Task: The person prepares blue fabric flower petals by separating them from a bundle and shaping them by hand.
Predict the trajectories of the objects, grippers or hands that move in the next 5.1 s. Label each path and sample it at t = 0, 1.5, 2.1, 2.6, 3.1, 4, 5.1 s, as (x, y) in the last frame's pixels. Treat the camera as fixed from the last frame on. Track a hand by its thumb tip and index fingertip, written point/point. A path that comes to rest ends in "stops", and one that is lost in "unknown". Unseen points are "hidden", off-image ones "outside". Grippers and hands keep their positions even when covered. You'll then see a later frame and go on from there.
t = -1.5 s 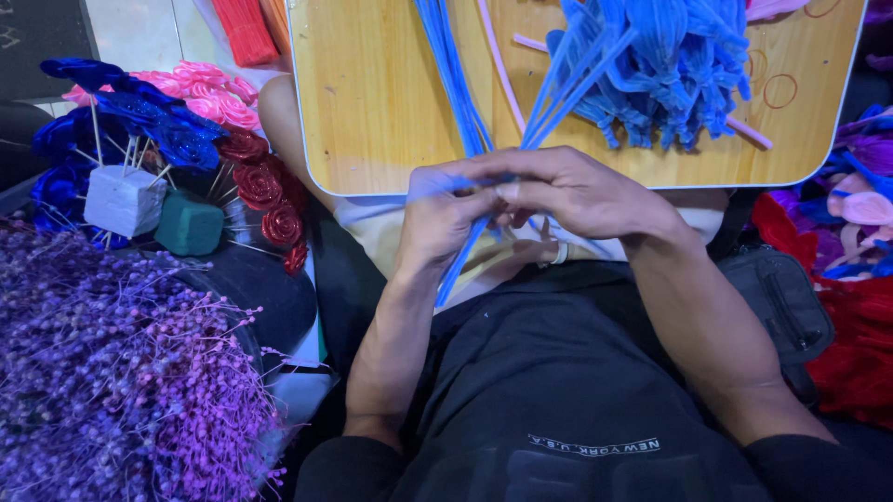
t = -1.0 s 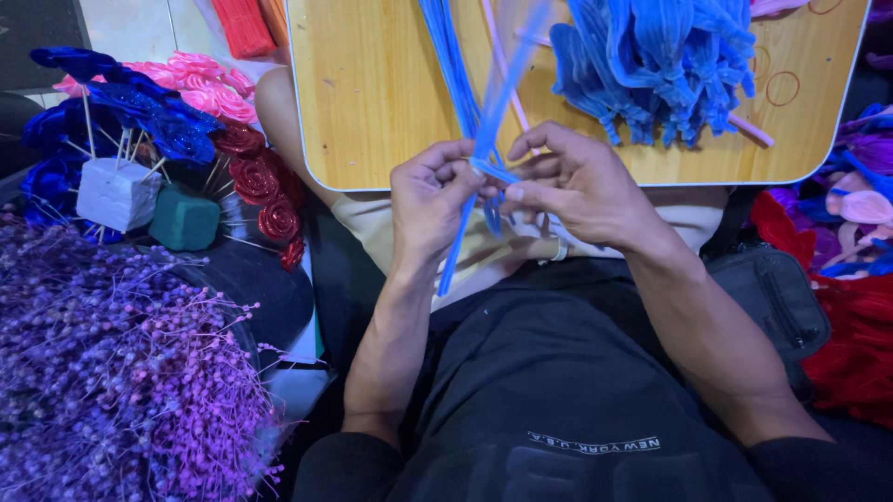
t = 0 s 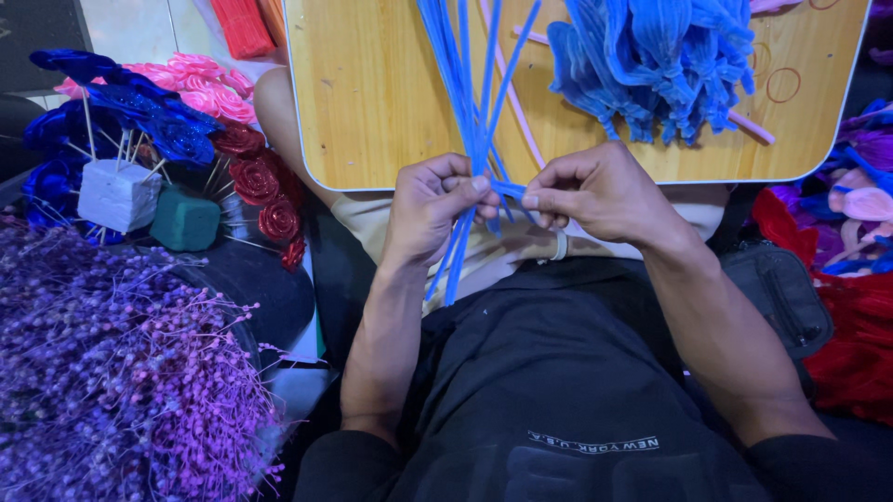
blue pipe cleaner petal bundle: (483, 183) (505, 200) (508, 208) (501, 196) (513, 187) (474, 193) (517, 186)
left hand: (487, 181)/(486, 175) (516, 202)/(505, 190) (514, 212)/(506, 202) (502, 202)/(494, 195) (514, 190)/(508, 190) (348, 104)/(383, 149) (522, 159)/(528, 161)
right hand: (526, 204)/(528, 203) (524, 207)/(515, 188) (514, 211)/(516, 207) (529, 186)/(532, 185) (524, 180)/(525, 194) (504, 213)/(506, 248) (525, 189)/(525, 214)

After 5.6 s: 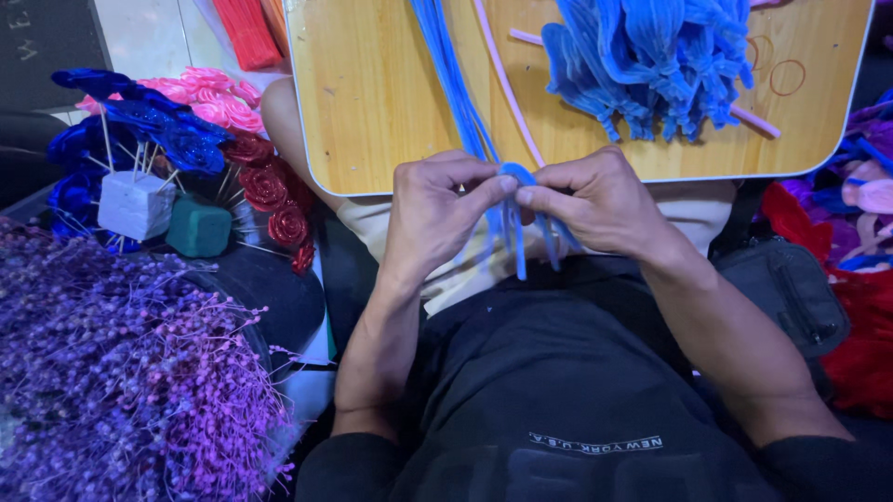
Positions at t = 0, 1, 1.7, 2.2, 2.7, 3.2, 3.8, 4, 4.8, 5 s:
blue pipe cleaner petal bundle: (513, 195) (506, 197) (509, 203) (506, 213) (506, 205) (492, 195) (486, 183) (483, 184) (480, 177) (490, 189)
left hand: (511, 181)/(511, 169) (507, 177)/(504, 165) (505, 190)/(505, 179) (506, 179)/(502, 166) (492, 160)/(486, 148) (471, 154)/(466, 155) (434, 151)/(438, 157) (426, 152)/(430, 159) (409, 144)/(420, 156) (437, 141)/(440, 156)
right hand: (520, 195)/(521, 206) (526, 181)/(519, 178) (532, 197)/(535, 211) (514, 198)/(526, 224) (479, 218)/(489, 249) (496, 220)/(513, 254) (530, 185)/(547, 226) (530, 186)/(549, 224) (538, 169)/(548, 230) (539, 192)/(543, 243)

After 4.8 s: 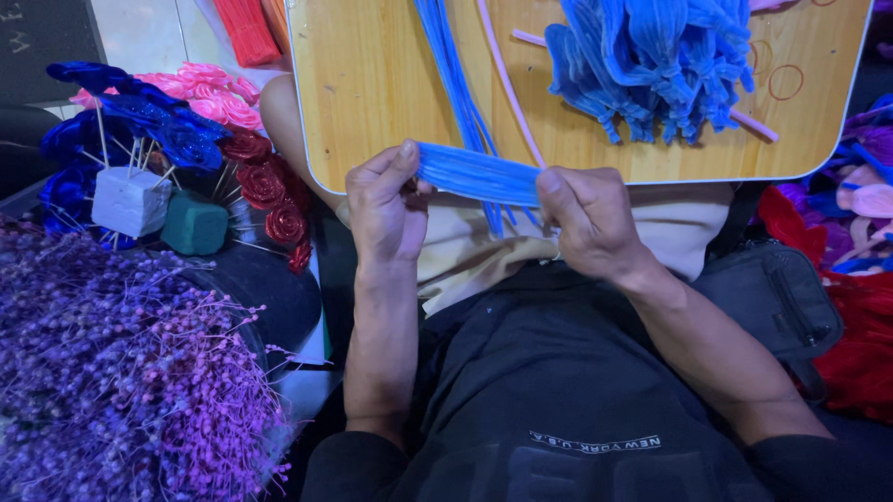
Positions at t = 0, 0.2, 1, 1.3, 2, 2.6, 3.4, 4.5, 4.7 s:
blue pipe cleaner petal bundle: (481, 176) (492, 188) (490, 196) (530, 211) (532, 206) (525, 200) (553, 248) (529, 183) (544, 197)
left hand: (410, 142)/(421, 154) (438, 139)/(441, 154) (534, 216)/(534, 194) (525, 214)/(529, 217) (526, 206)/(525, 207) (511, 200)/(513, 201) (550, 244)/(551, 247) (524, 189)/(526, 191) (535, 205)/(542, 205)
right hand: (541, 168)/(550, 230) (542, 191)/(545, 242) (539, 190)/(552, 239) (560, 184)/(542, 235) (556, 197)/(550, 208) (570, 189)/(571, 201) (543, 207)/(559, 216) (539, 185)/(545, 196) (545, 200)/(556, 200)

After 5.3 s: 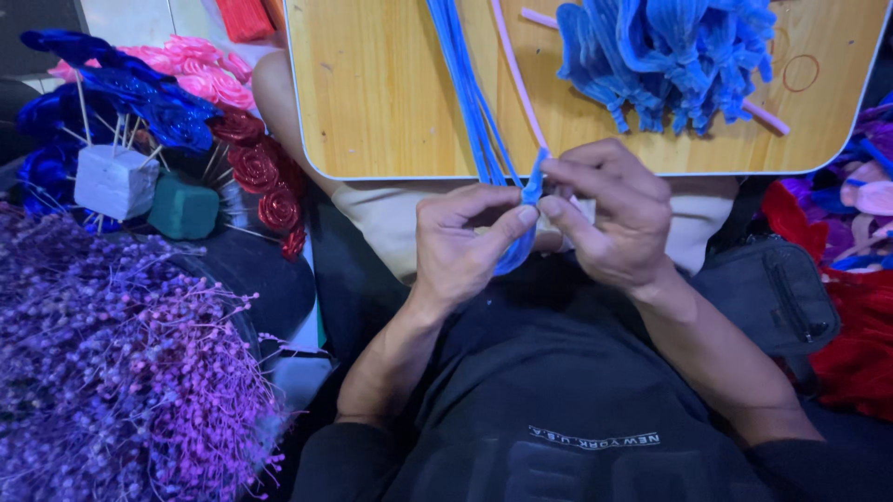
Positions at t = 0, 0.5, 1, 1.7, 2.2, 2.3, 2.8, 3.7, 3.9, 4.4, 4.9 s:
blue pipe cleaner petal bundle: (522, 223) (517, 220) (522, 219) (515, 232) (521, 246) (520, 246) (512, 246) (546, 212) (517, 237) (546, 218) (539, 228)
left hand: (537, 208)/(532, 199) (522, 195)/(521, 191) (527, 198)/(525, 195) (522, 200)/(523, 195) (519, 216)/(528, 203) (516, 209)/(525, 199) (532, 213)/(536, 217) (541, 217)/(539, 211) (531, 217)/(537, 217) (540, 225)/(540, 221) (538, 230)/(533, 234)
right hand: (535, 191)/(545, 163) (531, 205)/(521, 204) (542, 200)/(528, 192) (540, 200)/(522, 198) (518, 197)/(531, 199) (516, 194)/(529, 199) (539, 196)/(532, 187) (560, 190)/(581, 224) (574, 184)/(555, 180) (559, 205)/(567, 231) (554, 215)/(564, 234)

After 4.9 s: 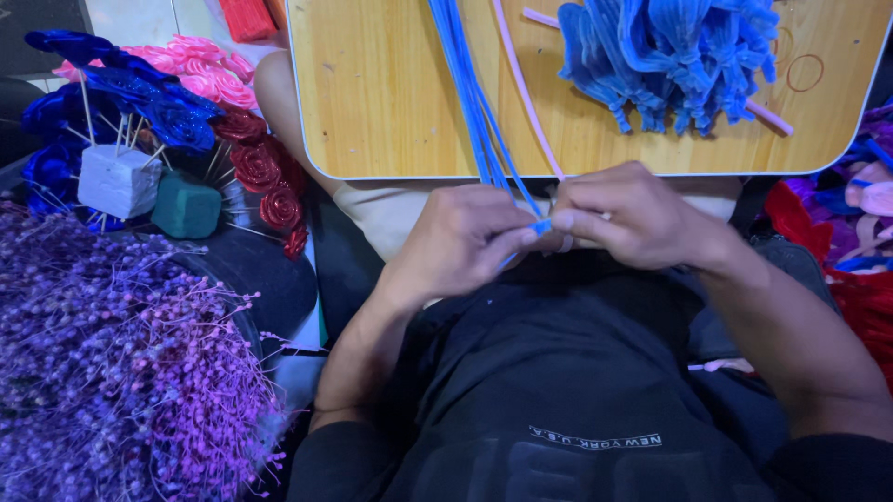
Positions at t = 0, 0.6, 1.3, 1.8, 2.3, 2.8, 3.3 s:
blue pipe cleaner petal bundle: (539, 227) (480, 140) (575, 191) (551, 164) (561, 174) (573, 179) (553, 206)
left hand: (537, 230)/(532, 233) (530, 181)/(528, 185) (550, 232)/(550, 258) (540, 209)/(546, 242) (550, 227)/(553, 255) (551, 236)/(560, 263) (579, 196)/(578, 202)
right hand: (554, 215)/(564, 233) (533, 205)/(528, 223) (580, 123)/(580, 181) (522, 196)/(517, 205) (525, 192)/(518, 215) (676, 50)/(626, 68) (593, 157)/(565, 146)

